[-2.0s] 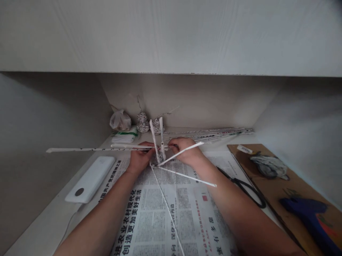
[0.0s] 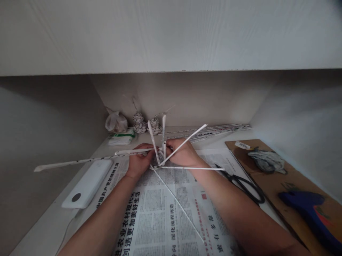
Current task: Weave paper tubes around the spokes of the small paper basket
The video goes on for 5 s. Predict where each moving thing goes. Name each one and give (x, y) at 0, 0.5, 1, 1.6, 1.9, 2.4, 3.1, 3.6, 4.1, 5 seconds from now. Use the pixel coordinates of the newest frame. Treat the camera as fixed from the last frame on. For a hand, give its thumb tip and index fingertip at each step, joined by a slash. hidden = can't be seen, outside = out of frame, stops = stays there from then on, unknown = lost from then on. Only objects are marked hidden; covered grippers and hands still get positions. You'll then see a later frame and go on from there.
small woven paper basket with spokes: (159, 159) (159, 158) (159, 158) (160, 158) (159, 158) (160, 161) (162, 163) (161, 163) (155, 163) (155, 172)
blue hot glue gun: (306, 206) (306, 206) (306, 206) (306, 206) (306, 206) (306, 206) (306, 206) (306, 206) (306, 206) (311, 213)
left hand: (156, 148)/(156, 150) (156, 149)/(157, 149) (155, 149)/(157, 149) (156, 149)/(157, 149) (156, 149)/(157, 149) (158, 152)/(161, 152) (161, 153)/(163, 153) (161, 153)/(162, 154) (159, 154)/(158, 152) (160, 165)/(159, 162)
right hand: (166, 149)/(166, 152) (168, 148)/(166, 150) (168, 149)/(166, 151) (168, 149)/(167, 151) (167, 149)/(167, 152) (166, 152)/(165, 152) (166, 152)/(168, 154) (166, 153)/(168, 154) (174, 139)/(173, 140) (323, 238)/(321, 228)

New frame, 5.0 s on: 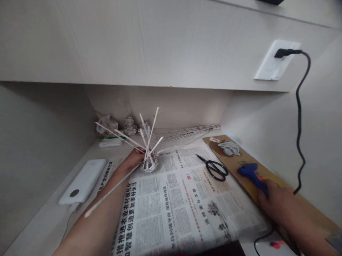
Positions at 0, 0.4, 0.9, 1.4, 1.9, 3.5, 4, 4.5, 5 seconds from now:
blue hot glue gun: (252, 175) (230, 158) (204, 158) (179, 163) (178, 163) (208, 170) (259, 171) (252, 173) (252, 173)
right hand: (258, 187)/(258, 183) (240, 174)/(234, 170) (196, 170)/(204, 181) (176, 175)/(176, 181) (174, 174)/(176, 180) (205, 176)/(206, 176) (259, 175)/(265, 177) unknown

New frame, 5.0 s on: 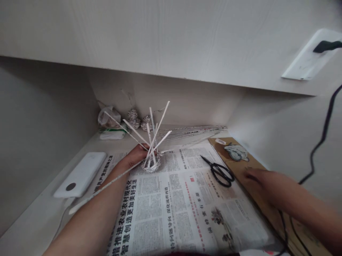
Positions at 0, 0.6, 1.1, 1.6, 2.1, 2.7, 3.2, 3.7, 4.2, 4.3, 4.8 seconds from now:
small woven paper basket with spokes: (152, 163) (148, 162) (146, 155) (146, 153) (147, 154) (148, 154) (149, 154) (150, 155) (151, 155) (152, 155) (155, 158)
long rolled paper tube: hidden hidden (196, 130) (218, 125) (223, 125) (223, 127) (223, 133) (210, 135) (203, 136) stops
left hand: (157, 155)/(156, 154) (154, 152)/(153, 151) (151, 148)/(149, 147) (151, 146)/(147, 145) (150, 147)/(148, 146) (152, 146)/(149, 146) (153, 147)/(149, 147) (153, 148)/(150, 148) (153, 147)/(150, 148) (154, 147)/(150, 148) (156, 148)/(155, 150)

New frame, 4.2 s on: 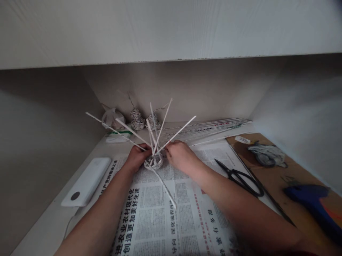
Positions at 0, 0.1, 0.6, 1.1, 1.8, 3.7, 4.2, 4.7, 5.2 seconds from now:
small woven paper basket with spokes: (153, 161) (155, 161) (159, 164) (161, 166) (161, 165) (161, 162) (177, 179) (181, 180) (181, 182)
left hand: (156, 152)/(153, 152) (156, 152)/(153, 153) (159, 153)/(158, 154) (160, 154)/(159, 157) (160, 153)/(159, 156) (158, 150)/(158, 153) (173, 164)/(175, 165) (176, 165)/(179, 160) (178, 168)/(180, 166)

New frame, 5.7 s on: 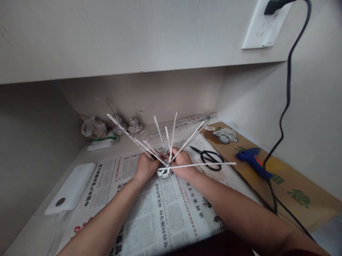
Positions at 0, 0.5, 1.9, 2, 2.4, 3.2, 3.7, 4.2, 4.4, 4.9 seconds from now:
right hand: (169, 159)/(167, 157) (168, 152)/(170, 149) (173, 141)/(177, 146) unknown

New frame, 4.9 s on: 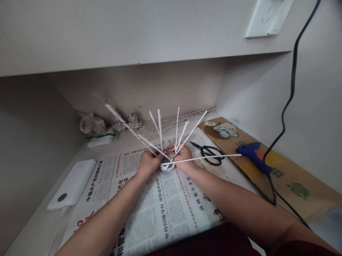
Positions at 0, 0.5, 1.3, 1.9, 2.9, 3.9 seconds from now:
left hand: (166, 152)/(166, 155) (163, 154)/(165, 155) (160, 165)/(165, 155) (163, 157)/(164, 154) (164, 156)/(164, 152) (159, 155)/(160, 153)
right hand: (169, 152)/(168, 149) (168, 154)/(168, 151) (167, 155)/(167, 153) (165, 157)/(165, 154) (164, 156)/(166, 153) (182, 129)/(187, 133)

